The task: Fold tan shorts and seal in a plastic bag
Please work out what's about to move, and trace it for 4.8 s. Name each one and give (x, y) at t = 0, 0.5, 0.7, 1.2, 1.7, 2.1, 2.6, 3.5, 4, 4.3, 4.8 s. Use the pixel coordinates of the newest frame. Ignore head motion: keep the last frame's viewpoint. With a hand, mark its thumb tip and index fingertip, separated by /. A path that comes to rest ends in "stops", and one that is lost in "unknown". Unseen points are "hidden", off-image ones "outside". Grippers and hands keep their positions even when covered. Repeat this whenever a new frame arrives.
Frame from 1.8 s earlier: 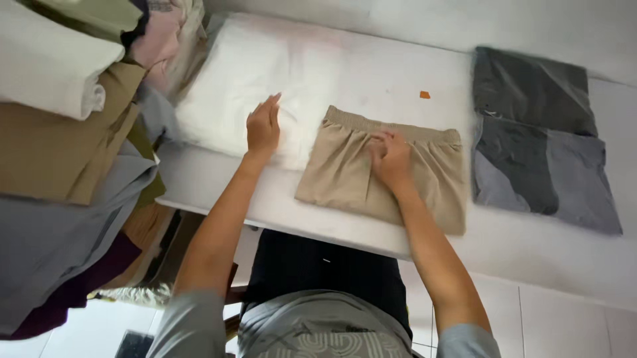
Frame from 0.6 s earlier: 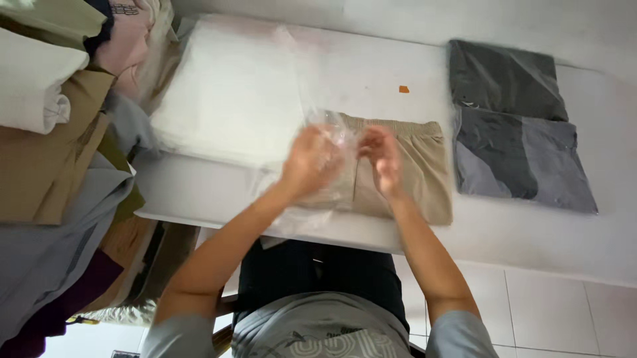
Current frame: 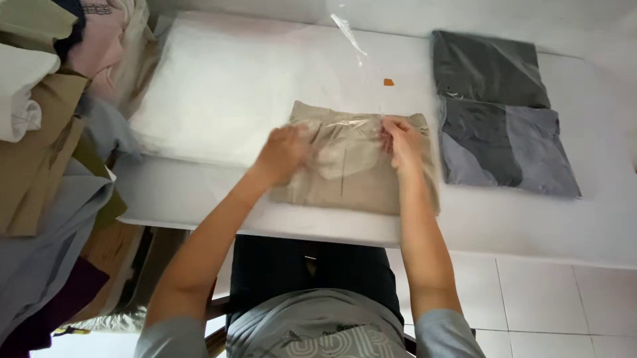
clear plastic bag: (333, 104) (286, 102) (285, 106) (288, 105) (293, 106) (294, 109) (267, 57) (230, 75) (275, 102) (281, 122) (276, 118)
left hand: (307, 157)/(312, 145) (330, 166)/(323, 155) (317, 164)/(318, 157) (314, 156)/(312, 150) (320, 152)/(320, 151) (330, 156)/(326, 153) (267, 140)/(270, 95) (194, 129)/(209, 122) (288, 171)/(295, 175) (324, 187)/(330, 203) (284, 177)/(282, 164)
right hand: (383, 123)/(380, 123) (333, 154)/(336, 150) (334, 157)/(339, 152) (330, 160)/(334, 153) (340, 141)/(334, 132) (361, 123)/(364, 116) (274, 145)/(272, 137) (293, 72)/(274, 86) (327, 85)/(328, 111) (332, 128)/(326, 111) (324, 145)/(339, 118)

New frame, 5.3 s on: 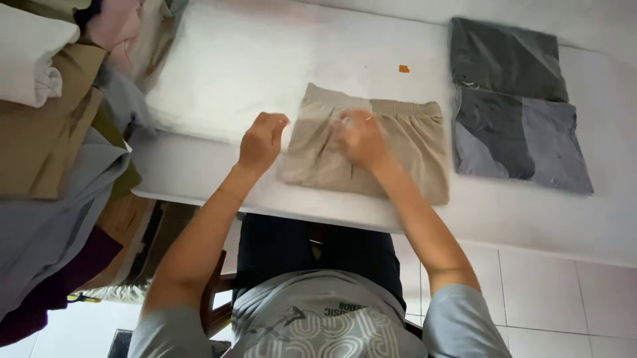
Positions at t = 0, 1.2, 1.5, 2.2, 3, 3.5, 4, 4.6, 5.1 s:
tan shorts: (370, 145) (368, 145) (369, 142) (384, 137) (373, 134) (346, 171) (345, 155) (333, 135) (330, 128)
clear plastic bag: (284, 94) (262, 94) (262, 94) (266, 89) (280, 108) (297, 105) (292, 108) (297, 118) (301, 113)
left hand: (283, 128)/(285, 124) (309, 159)/(287, 156) (349, 161)/(342, 146) (275, 141)/(272, 130) (315, 162)/(307, 152) (297, 121)/(317, 103) (327, 172)/(323, 162) (339, 205)/(337, 193) (352, 221)/(346, 198)
right hand: (337, 141)/(334, 129) (411, 139)/(440, 112) (391, 129)/(385, 133) (385, 122)/(395, 113) (381, 129)/(395, 117) (349, 176)/(323, 163) (339, 141)/(333, 120) (332, 124)/(324, 100) (330, 121)/(329, 105)

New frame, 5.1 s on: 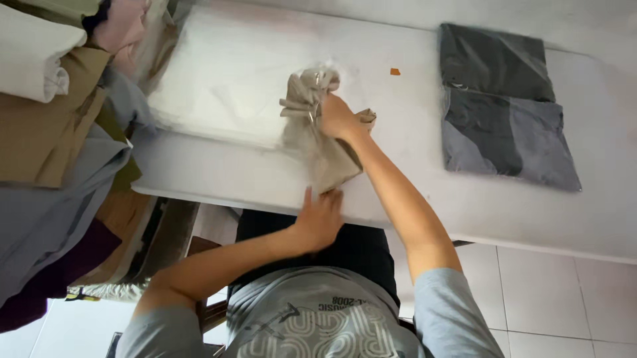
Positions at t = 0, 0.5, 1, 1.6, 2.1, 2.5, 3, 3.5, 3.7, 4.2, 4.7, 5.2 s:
tan shorts: (322, 129) (315, 142) (318, 136) (311, 131) (312, 135) (310, 140) (316, 135) (320, 133) (319, 131) (319, 125) (318, 130) (305, 123)
clear plastic bag: (294, 114) (285, 101) (290, 106) (284, 102) (287, 112) (294, 117) (294, 112) (304, 114) (306, 114) (307, 116) (307, 117) (299, 116)
left hand: (344, 219)/(339, 197) (303, 101)/(298, 96) (322, 126)/(324, 125) (317, 145)/(330, 122) (328, 171)/(341, 150) (363, 217)/(361, 193) (362, 218)/(349, 190) (348, 204)/(326, 191) (348, 204)/(325, 204) (353, 203)/(339, 171) stops
right hand: (322, 123)/(322, 109) (300, 139)/(291, 124) (321, 115)/(331, 103) (322, 109)/(340, 90) (297, 145)/(301, 122) (324, 149)/(323, 124) (303, 109)/(315, 98) (312, 121)/(325, 104) (312, 169)/(306, 143) (317, 149)/(313, 144) (310, 162)/(307, 136) (314, 151)/(304, 130)

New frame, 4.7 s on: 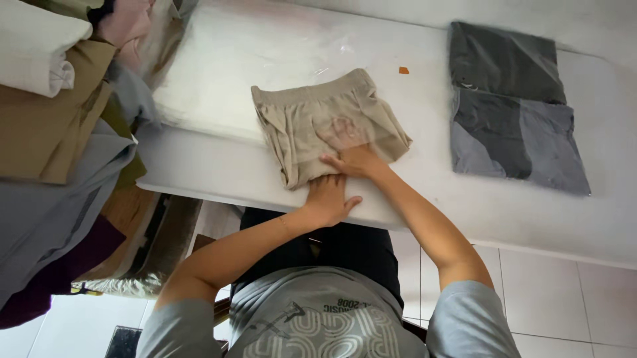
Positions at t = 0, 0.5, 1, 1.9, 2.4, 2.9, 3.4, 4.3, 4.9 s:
tan shorts: (328, 127) (314, 120) (316, 129) (306, 108) (308, 109) (312, 107) (336, 111) (320, 99) (322, 97)
clear plastic bag: (318, 114) (309, 113) (313, 117) (305, 115) (310, 115) (306, 94) (332, 103) (318, 103) (323, 105)
left hand: (363, 196)/(343, 170) (364, 199)/(346, 170) (369, 213)/(352, 182) (368, 217)/(351, 186) (349, 180)/(340, 154) (340, 159)/(346, 134) (337, 163)/(345, 144) (350, 213)/(336, 185) (352, 211)/(339, 183)
right hand: (319, 160)/(317, 133) (323, 149)/(313, 127) (314, 119)/(329, 98) (280, 134)/(296, 109) (319, 117)/(330, 98) (313, 116)/(327, 117) (314, 101)/(321, 100) (261, 114)/(265, 98) (299, 118)/(317, 98)

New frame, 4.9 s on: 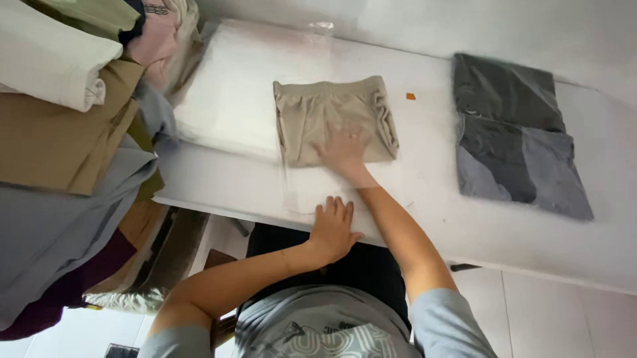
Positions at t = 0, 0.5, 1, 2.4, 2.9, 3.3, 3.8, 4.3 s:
left hand: (362, 232)/(348, 204) (367, 239)/(356, 209) (347, 217)/(352, 205) (336, 194)/(352, 172) (335, 192)/(348, 169) (348, 209)/(355, 190) (362, 242)/(353, 209) (367, 248)/(361, 215)
right hand: (313, 141)/(329, 122) (327, 138)/(343, 128) (332, 148)/(343, 131) (276, 108)/(283, 98) (292, 118)/(309, 105) (305, 119)/(315, 104) (290, 154)/(309, 122) (318, 116)/(325, 107)

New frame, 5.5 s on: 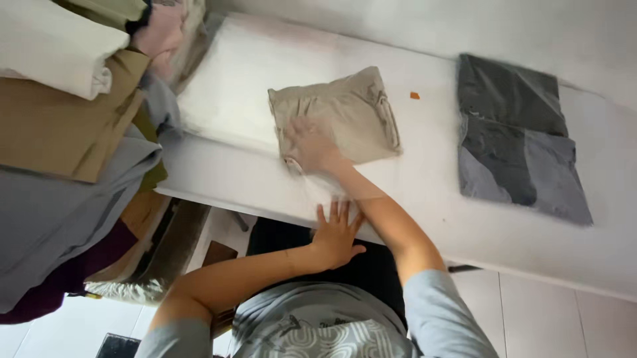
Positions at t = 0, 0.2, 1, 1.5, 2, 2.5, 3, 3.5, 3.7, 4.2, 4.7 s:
left hand: (366, 249)/(361, 210) (366, 249)/(358, 210) (365, 243)/(359, 207) (360, 224)/(351, 199) (358, 170)/(315, 159) (328, 150)/(323, 149) (293, 137)/(283, 139) (311, 146)/(296, 130) (350, 215)/(363, 182) (350, 183)/(354, 186) (348, 187)/(355, 189)
right hand: (286, 150)/(290, 125) (286, 144)/(282, 121) (355, 125)/(364, 115) (302, 154)/(322, 126) (356, 140)/(385, 133) (351, 163)/(377, 143) (308, 176)/(308, 147) (320, 156)/(320, 131) (322, 149)/(321, 129) (313, 146)/(318, 125) (286, 130)/(292, 108)

